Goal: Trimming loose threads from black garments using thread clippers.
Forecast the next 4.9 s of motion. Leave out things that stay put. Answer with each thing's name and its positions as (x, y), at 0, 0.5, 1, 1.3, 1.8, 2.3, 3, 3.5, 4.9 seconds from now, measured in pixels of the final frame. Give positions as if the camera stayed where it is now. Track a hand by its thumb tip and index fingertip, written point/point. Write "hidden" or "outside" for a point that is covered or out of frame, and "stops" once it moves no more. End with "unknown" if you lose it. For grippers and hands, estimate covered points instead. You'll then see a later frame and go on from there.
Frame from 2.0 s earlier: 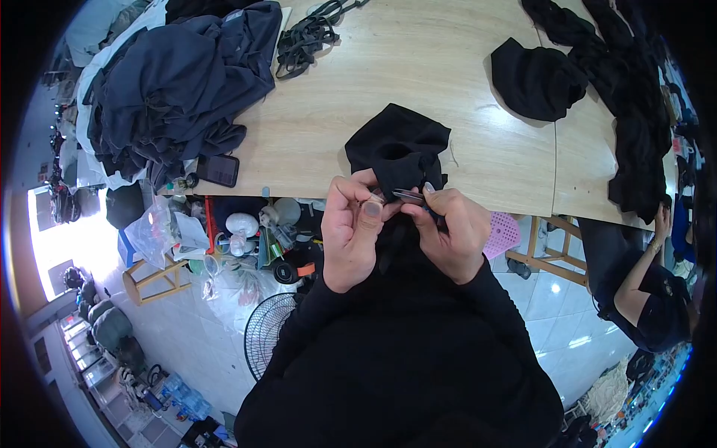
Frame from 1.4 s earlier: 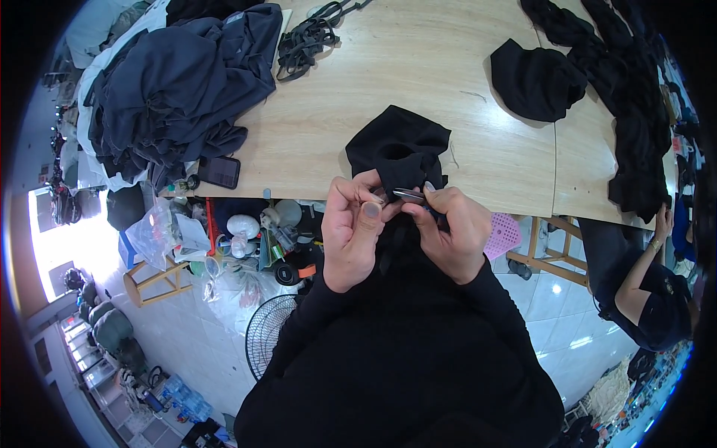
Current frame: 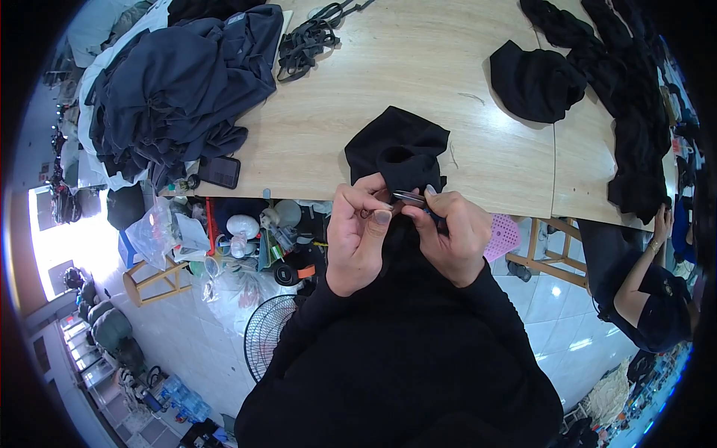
black garment: (398, 159) (399, 158) (402, 159) (402, 161) (399, 161) (397, 162) (402, 157) (398, 168) (411, 183)
blue-handled thread clippers: (417, 199) (420, 197) (478, 185) (458, 214) (475, 205) (452, 184) (473, 181) (472, 181) (460, 231)
left hand: (386, 214)/(379, 203) (395, 217)/(385, 209) (355, 192)/(361, 191) (357, 191)/(365, 187) (351, 187)/(363, 186) (365, 199)/(361, 195) (415, 199)/(406, 166) (328, 190)/(294, 160) (413, 218)/(405, 169)
right hand: (405, 209)/(432, 206) (408, 205)/(435, 199) (455, 183)/(474, 172) (426, 200)/(432, 178) (452, 179)/(455, 188) (416, 176)/(422, 178) (431, 182)/(435, 186) (433, 179)/(437, 178) (443, 248)/(474, 222)

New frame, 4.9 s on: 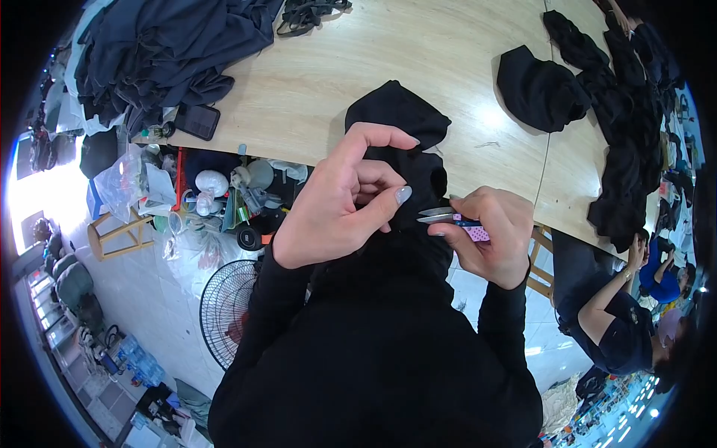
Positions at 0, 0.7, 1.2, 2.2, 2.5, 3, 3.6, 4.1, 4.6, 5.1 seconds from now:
black garment: (406, 157) (408, 158) (408, 158) (406, 163) (408, 165) (406, 167) (403, 169) (400, 157) (398, 153) (394, 124)
blue-handled thread clippers: (448, 217) (445, 217) (445, 217) (443, 220) (439, 223) (438, 222) (440, 220) (448, 188) (424, 86) (431, 41)
left hand: (402, 194)/(402, 142) (405, 198)/(405, 150) (402, 196)/(403, 149) (401, 202)/(401, 158) (405, 205)/(406, 160) (399, 203)/(402, 164) (395, 202)/(398, 164) (402, 199)/(401, 148) (397, 99)/(391, 74) (387, 54)/(382, 36)
right hand: (428, 232)/(465, 211) (422, 234)/(457, 213) (425, 234)/(458, 211) (422, 231)/(453, 214) (419, 237)/(450, 220) (419, 231)/(450, 217) (417, 232)/(447, 218) (416, 194)/(419, 177) (405, 80)/(409, 78) (415, 39)/(414, 42)

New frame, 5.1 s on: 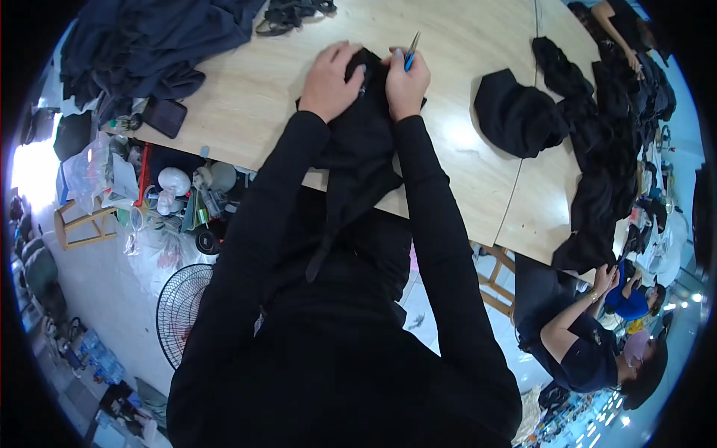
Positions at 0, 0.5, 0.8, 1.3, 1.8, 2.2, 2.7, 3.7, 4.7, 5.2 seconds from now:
black garment: (361, 140) (354, 142) (358, 144) (368, 141) (358, 131) (353, 125) (358, 129) (355, 129) (353, 147) (353, 150)
blue-handled thread clippers: (410, 56) (403, 66) (409, 58) (420, 59) (419, 66) (421, 103) (485, 184) (445, 179) (432, 251) (395, 231)
left hand: (362, 66)/(360, 46) (353, 67)/(350, 48) (352, 65)/(346, 49) (355, 65)/(348, 47) (304, 80)/(309, 71) (313, 118)/(311, 100) (311, 115)/(312, 102) (355, 136)/(340, 129) (358, 213)/(338, 173) (362, 221)/(339, 178)
right hand: (394, 53)/(392, 56) (392, 52)/(391, 46) (394, 55)/(392, 51) (401, 55)/(400, 50) (399, 61)/(398, 58) (393, 93)/(395, 90) (478, 174)/(480, 163) (434, 168)/(429, 162) (403, 226)/(414, 224) (371, 233)/(399, 221)

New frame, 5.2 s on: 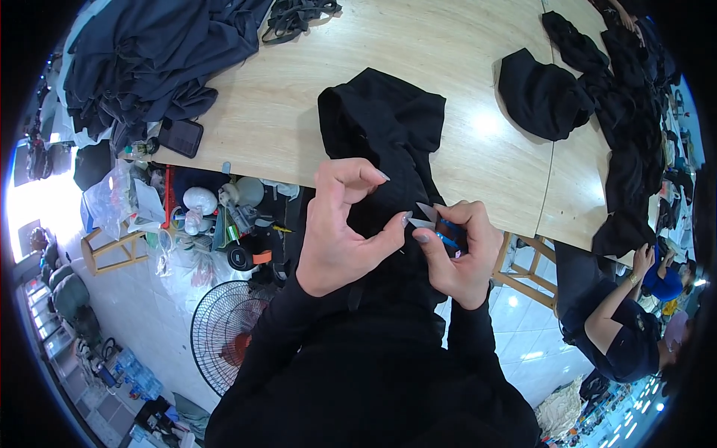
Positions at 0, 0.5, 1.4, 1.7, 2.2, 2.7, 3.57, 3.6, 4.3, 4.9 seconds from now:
black garment: (384, 146) (385, 147) (353, 126) (351, 125) (351, 127) (341, 126) (358, 132) (361, 132) (383, 143) (379, 144)
blue-handled thread clippers: (438, 227) (436, 226) (494, 212) (479, 204) (470, 202) (472, 199) (472, 191) (478, 194) (495, 219) (509, 211)
left hand: (402, 220)/(373, 174) (401, 224)/(376, 177) (267, 105)/(252, 75) (282, 175)/(272, 167) (333, 167)/(336, 175) (286, 152)/(285, 156) (367, 211)/(334, 187) (376, 210)/(340, 181) (340, 193)/(314, 187) (337, 190)/(331, 168)
right hand: (413, 232)/(441, 216) (411, 229)/(445, 224) (473, 201)/(482, 195) (465, 195)/(466, 199) (454, 190)/(453, 192) (458, 190)/(455, 190) (448, 182)/(448, 162) (458, 182)/(459, 161) (483, 199)/(488, 183) (484, 201)/(488, 186)

